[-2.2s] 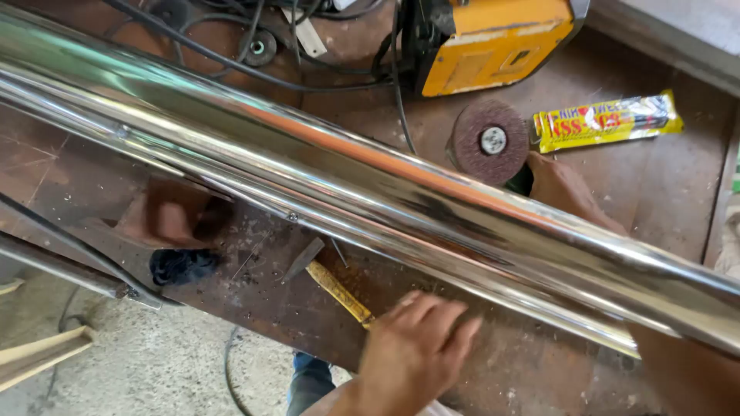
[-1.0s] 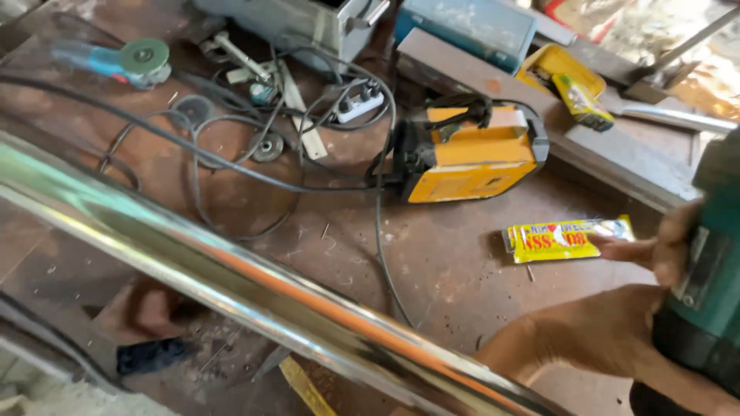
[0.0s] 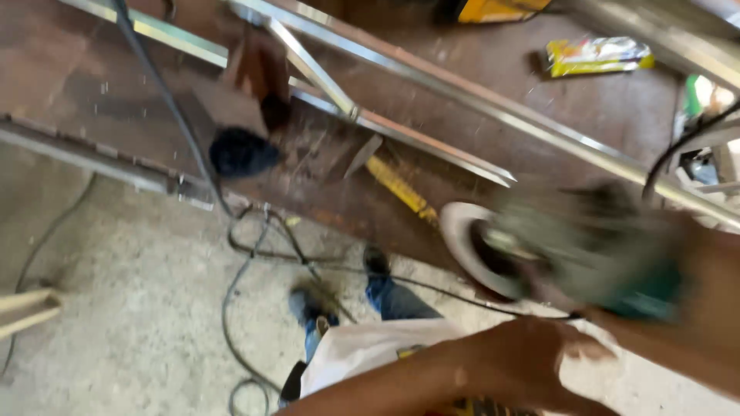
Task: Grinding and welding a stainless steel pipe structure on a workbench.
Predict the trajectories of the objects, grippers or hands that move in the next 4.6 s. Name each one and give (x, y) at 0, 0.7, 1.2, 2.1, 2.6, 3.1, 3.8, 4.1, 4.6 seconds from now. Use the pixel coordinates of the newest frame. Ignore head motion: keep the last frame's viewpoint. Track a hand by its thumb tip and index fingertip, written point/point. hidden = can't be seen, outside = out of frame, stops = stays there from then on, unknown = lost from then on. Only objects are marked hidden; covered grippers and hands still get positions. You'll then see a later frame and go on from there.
teal angle grinder: (601, 260) (460, 228) (457, 196) (446, 190) (446, 187) (448, 201) (441, 198) stops
yellow-handled hammer: (395, 185) (395, 185) (404, 218) (365, 221) stops
left hand: (581, 411)/(603, 356) (514, 286)/(483, 263) (443, 250)/(431, 248) (444, 200)/(426, 196) (441, 201)/(427, 190) (436, 205)/(428, 197) (432, 196)/(425, 193) stops
right hand: (552, 319)/(565, 245) (456, 238)/(434, 216) (433, 219)/(446, 194) (430, 172)/(445, 192) (432, 172)/(443, 186) (437, 186)/(440, 187) (429, 170)/(441, 196) (433, 172)/(445, 200) (427, 169)/(445, 199)

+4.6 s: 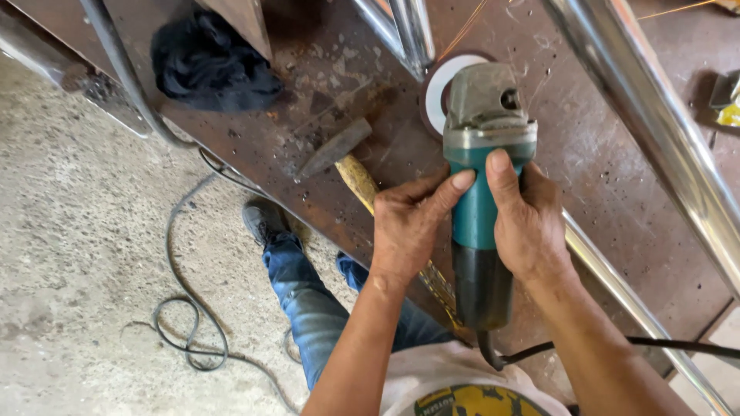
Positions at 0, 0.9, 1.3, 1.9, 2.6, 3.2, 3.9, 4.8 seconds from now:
left hand: (476, 183)/(456, 172) (474, 179)/(457, 172) (476, 186)/(460, 179) (471, 184)/(463, 188) (473, 185)/(464, 187) (472, 183)/(461, 184) (469, 156)/(453, 172) (465, 160)/(453, 178)
right hand: (486, 144)/(487, 194) (483, 145)/(487, 197) (483, 151)/(492, 201) (485, 169)/(490, 201) (487, 168)/(492, 204) (483, 162)/(489, 201) (481, 135)/(488, 188) (479, 138)/(484, 188)

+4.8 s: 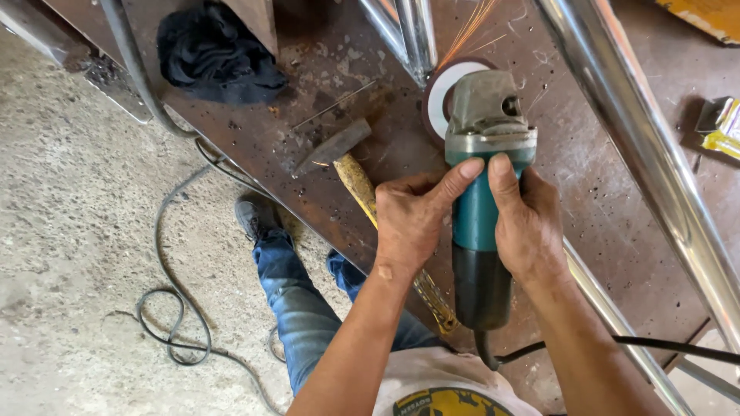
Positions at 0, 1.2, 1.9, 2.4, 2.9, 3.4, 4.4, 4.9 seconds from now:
teal angle grinder: (486, 191) (482, 193) (481, 206) (483, 197) (484, 203) (488, 200) (486, 174) (494, 215)
left hand: (473, 172)/(458, 189) (472, 175)/(455, 182) (464, 183)/(457, 193) (466, 178)/(461, 197) (468, 177)/(462, 203) (471, 176)/(462, 206) (463, 174)/(450, 213) (426, 347)/(435, 325)
right hand: (488, 152)/(489, 201) (478, 154)/(481, 200) (482, 189)/(482, 185) (484, 185)/(485, 181) (485, 184)/(484, 178) (487, 184)/(486, 180) (483, 181)/(490, 175) (497, 194)/(494, 189)

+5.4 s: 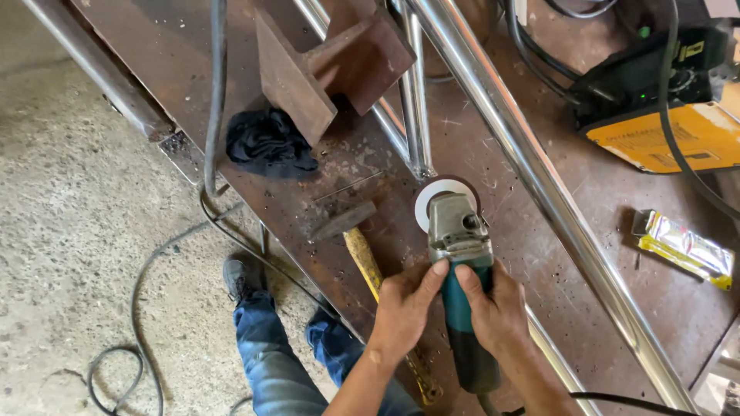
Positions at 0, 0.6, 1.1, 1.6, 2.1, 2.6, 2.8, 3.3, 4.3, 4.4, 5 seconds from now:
left hand: (446, 274)/(446, 278) (444, 271)/(450, 275) (443, 270)/(450, 273) (440, 270)/(447, 272) (439, 270)/(448, 276) (438, 271)/(447, 271) (439, 271)/(448, 271) (439, 269)/(444, 286) (458, 252)/(442, 291) stops
right hand: (462, 274)/(468, 274) (456, 276)/(463, 269) (455, 274)/(463, 266) (453, 275)/(462, 265) (452, 276)/(461, 265) (452, 276)/(462, 265) (452, 276)/(462, 261) (451, 276)/(461, 267) (471, 256)/(457, 266) stops

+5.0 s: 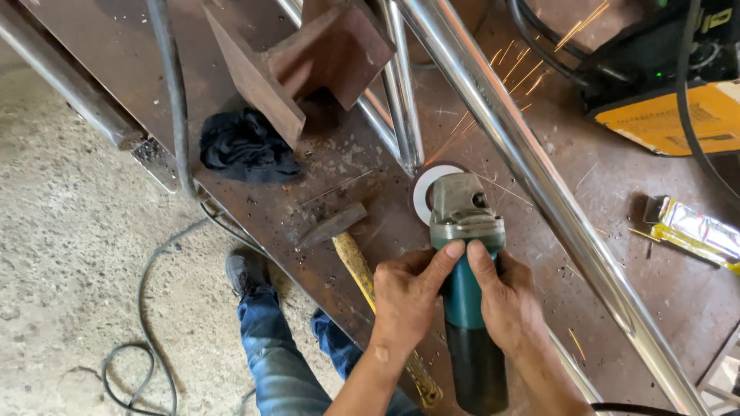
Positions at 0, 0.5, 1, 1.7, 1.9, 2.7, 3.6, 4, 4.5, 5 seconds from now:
teal angle grinder: (469, 283) (486, 290) (479, 286) (474, 290) (474, 288) (473, 293) (473, 295) (475, 299) (495, 296) (486, 279)
left hand: (456, 255)/(452, 284) (486, 252)/(477, 280) (479, 249)/(470, 279) (469, 258)/(467, 271) (469, 259)/(467, 271) (469, 257)/(466, 281) (464, 263)/(468, 272) (466, 267)/(469, 269) (492, 260)/(484, 276) (487, 238)/(478, 274)
right hand: (475, 256)/(465, 268) (500, 256)/(482, 267) (494, 255)/(473, 273) (486, 264)/(468, 274) (486, 264)/(470, 276) (485, 262)/(472, 284) (481, 269)/(472, 279) (484, 272)/(471, 271) (510, 264)/(488, 276) (501, 240)/(474, 251)

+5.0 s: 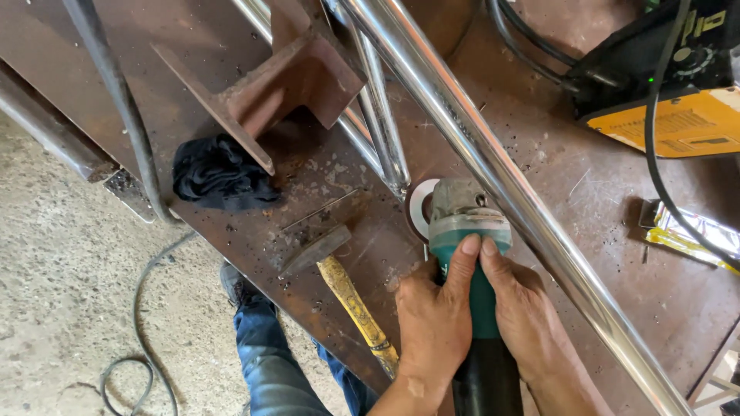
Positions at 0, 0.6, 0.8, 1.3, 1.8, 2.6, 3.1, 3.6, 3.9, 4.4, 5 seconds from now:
teal angle grinder: (474, 289) (478, 289) (478, 294) (490, 290) (483, 284) (484, 284) (482, 288) (478, 293) (480, 294) (485, 286) (484, 287)
left hand: (474, 248)/(466, 283) (471, 254)/(472, 286) (466, 260)/(471, 285) (487, 259)/(476, 282) (480, 242)/(471, 275) (481, 243)/(467, 274) (478, 248)/(469, 278) (467, 268)/(470, 290) (468, 267)/(469, 286) (470, 259)/(474, 285) (465, 256)/(474, 284)
right hand: (489, 249)/(462, 257) (488, 256)/(468, 278) (485, 261)/(467, 276) (504, 252)/(484, 264) (497, 235)/(485, 241) (500, 236)/(480, 245) (496, 240)/(473, 263) (489, 259)/(467, 274) (491, 258)/(471, 282) (493, 253)/(478, 272) (489, 248)/(480, 283)

